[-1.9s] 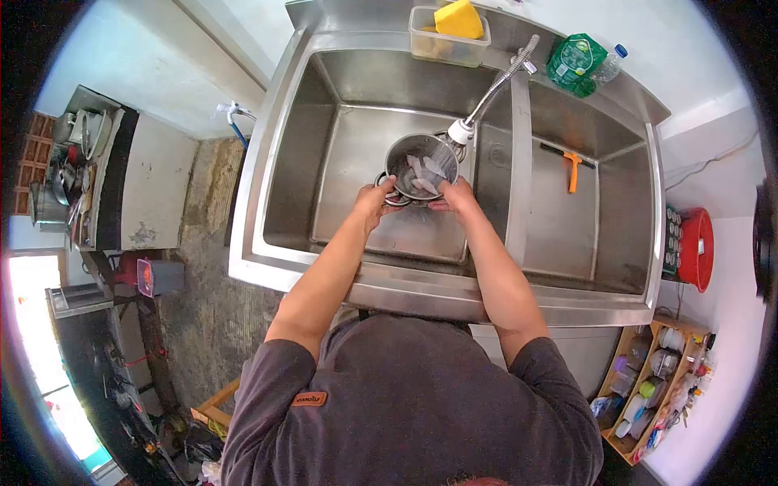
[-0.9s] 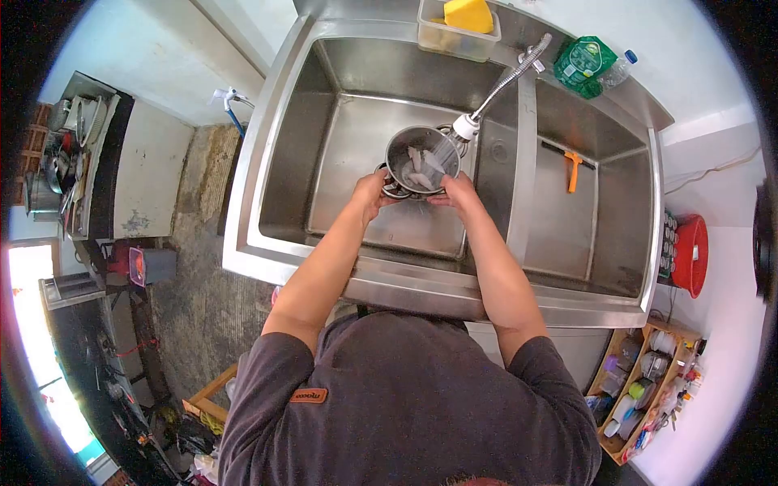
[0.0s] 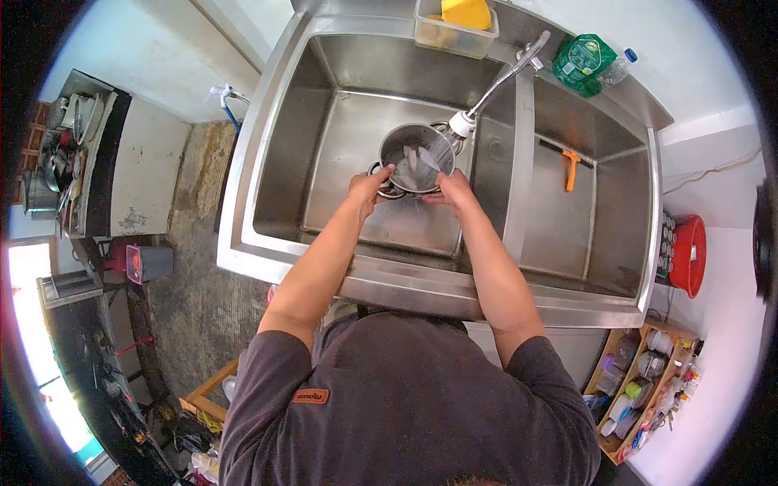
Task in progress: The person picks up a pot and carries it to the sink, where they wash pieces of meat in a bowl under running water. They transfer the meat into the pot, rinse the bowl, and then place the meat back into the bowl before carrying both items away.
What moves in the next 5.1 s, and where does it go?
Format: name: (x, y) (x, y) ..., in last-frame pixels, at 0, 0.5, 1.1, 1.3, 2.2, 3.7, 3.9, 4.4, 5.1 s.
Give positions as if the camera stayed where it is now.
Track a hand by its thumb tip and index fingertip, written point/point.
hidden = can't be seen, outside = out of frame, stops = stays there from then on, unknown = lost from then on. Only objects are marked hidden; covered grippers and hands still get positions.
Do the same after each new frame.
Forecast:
right hand: (438, 177)/(440, 172) (438, 174)/(438, 173) (499, 120)/(504, 112) (527, 77)/(542, 70) (533, 65)/(539, 59) stops

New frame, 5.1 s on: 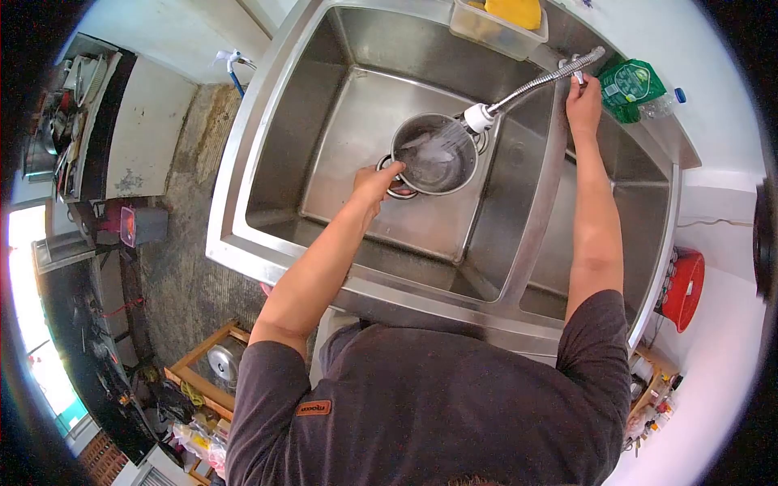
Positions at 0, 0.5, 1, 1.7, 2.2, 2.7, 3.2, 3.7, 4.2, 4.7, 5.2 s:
stainless steel two-handled pot: (434, 154) (422, 144) (336, 128) (336, 148) (335, 143) (329, 137) (309, 140) (292, 159) (281, 185) (211, 239) (192, 256)
white bowl: hidden hidden (411, 166) (401, 176) (399, 174) (406, 164) (399, 182) (393, 207) (417, 225) (398, 237) (364, 244)
bunch of pink raw chicken pieces: hidden hidden (412, 168) hidden hidden (414, 144) hidden hidden hidden hidden hidden
left hand: (401, 165)/(399, 170) (386, 159)/(385, 163) (303, 154)/(304, 159) (297, 174)/(300, 177) (296, 168)/(299, 173) (290, 164)/(296, 170) (267, 178)/(275, 181) (250, 211)/(258, 209) (243, 237)/(253, 235) (182, 283)/(191, 276) (171, 292)/(180, 289)
right hand: (574, 78)/(584, 78) (580, 72)/(574, 77) (479, 171)/(481, 171) (410, 193)/(400, 151) (407, 180)/(398, 152) (404, 161)/(403, 152) (426, 153)/(409, 153) (439, 168)/(412, 157) (464, 178)/(431, 167) (455, 188)/(427, 175) (428, 191)/(399, 177)

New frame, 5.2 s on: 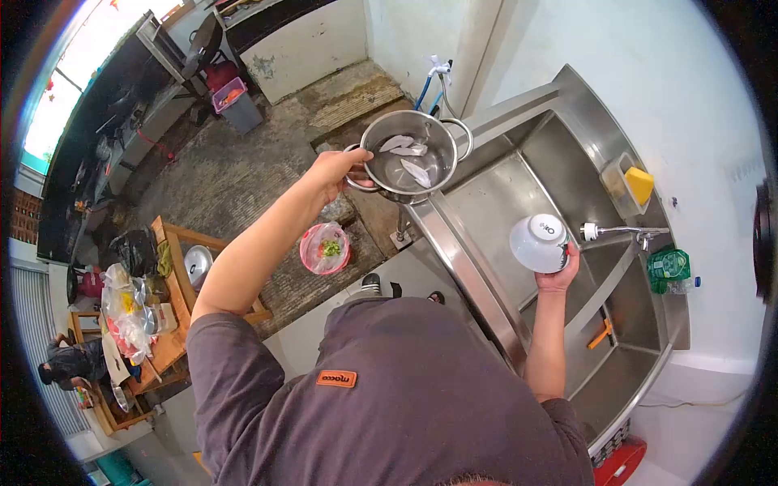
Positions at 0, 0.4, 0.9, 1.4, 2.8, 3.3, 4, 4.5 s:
white bowl: (540, 243) (536, 241) (538, 240) (540, 241) (563, 238) (541, 248) (548, 235) (550, 229)
left hand: (369, 154)/(370, 161) (369, 152)/(367, 160) (366, 147)/(356, 162) (311, 131)/(292, 140) (557, 233)/(548, 248) (536, 223)/(538, 236) (532, 211)/(536, 227) (527, 206)/(534, 222)
right hand: (573, 244)/(560, 228) (569, 243)/(559, 228) (569, 240)/(557, 225) (572, 241)/(558, 226) (541, 254)/(552, 240) (538, 256)/(544, 231) (568, 228)/(567, 218) (567, 240)/(582, 223)

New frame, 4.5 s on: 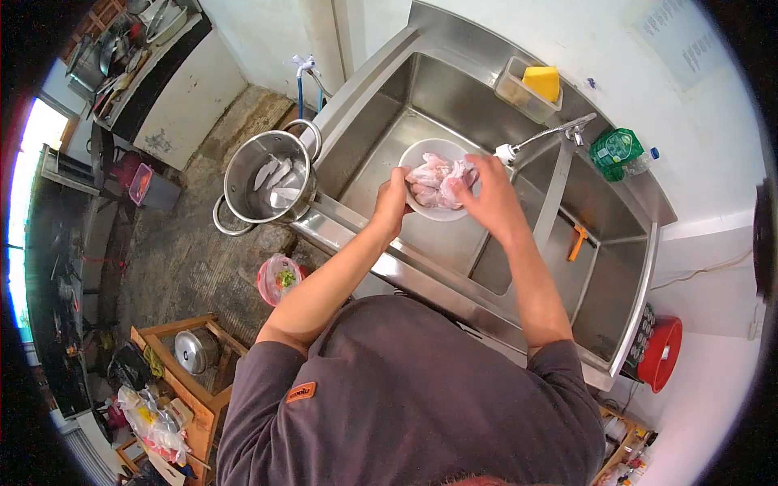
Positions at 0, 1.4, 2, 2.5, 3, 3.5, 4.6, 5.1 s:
white bowl: (439, 180) (500, 126) (503, 124) (499, 119) (483, 131) (448, 139) (404, 200) (307, 285)
bunch of pink raw chicken pieces: (440, 181) hidden hidden (511, 128) (491, 133) (465, 133) (401, 204) (306, 288)
left hand: (405, 168)/(424, 178) (508, 138)/(476, 130) (510, 136)/(477, 125) (509, 133)/(475, 127) (493, 143)/(463, 138) (450, 145)/(429, 152) (346, 212)/(372, 209) (264, 293)/(288, 282)
right hand: (458, 184)/(471, 156) (504, 133)/(480, 121) (507, 125)/(485, 113) (504, 129)/(486, 123) (485, 138)/(464, 130) (456, 139)/(451, 133) (440, 187)/(435, 170) (310, 138)/(326, 110)

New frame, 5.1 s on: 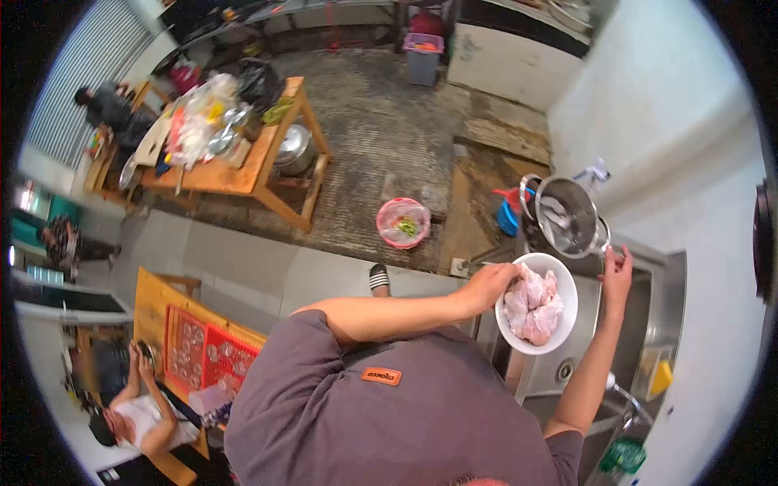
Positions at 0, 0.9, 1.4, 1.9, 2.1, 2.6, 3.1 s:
stainless steel two-handled pot: (565, 217) (565, 215) (508, 151) (448, 111) (423, 94) (393, 41) (382, 18)
white bowl: (536, 304) (355, 191) (268, 160) (264, 131) (271, 100) (285, 43) (292, 31)
bunch of pink raw chicken pieces: (532, 304) (353, 194) (267, 165) (263, 133) (270, 102) (284, 43) (293, 32)
left hand: (516, 268)/(522, 281) (318, 186)/(339, 186) (241, 168)/(260, 166) (239, 142)/(253, 141) (248, 109)/(262, 108) (266, 49)/(276, 49) (277, 38)/(283, 37)
right hand: (609, 249)/(622, 247) (592, 212)/(594, 216) (541, 153)/(543, 158) (476, 115)/(477, 121) (446, 100)/(446, 104) (408, 46)/(408, 50) (395, 21)/(394, 24)

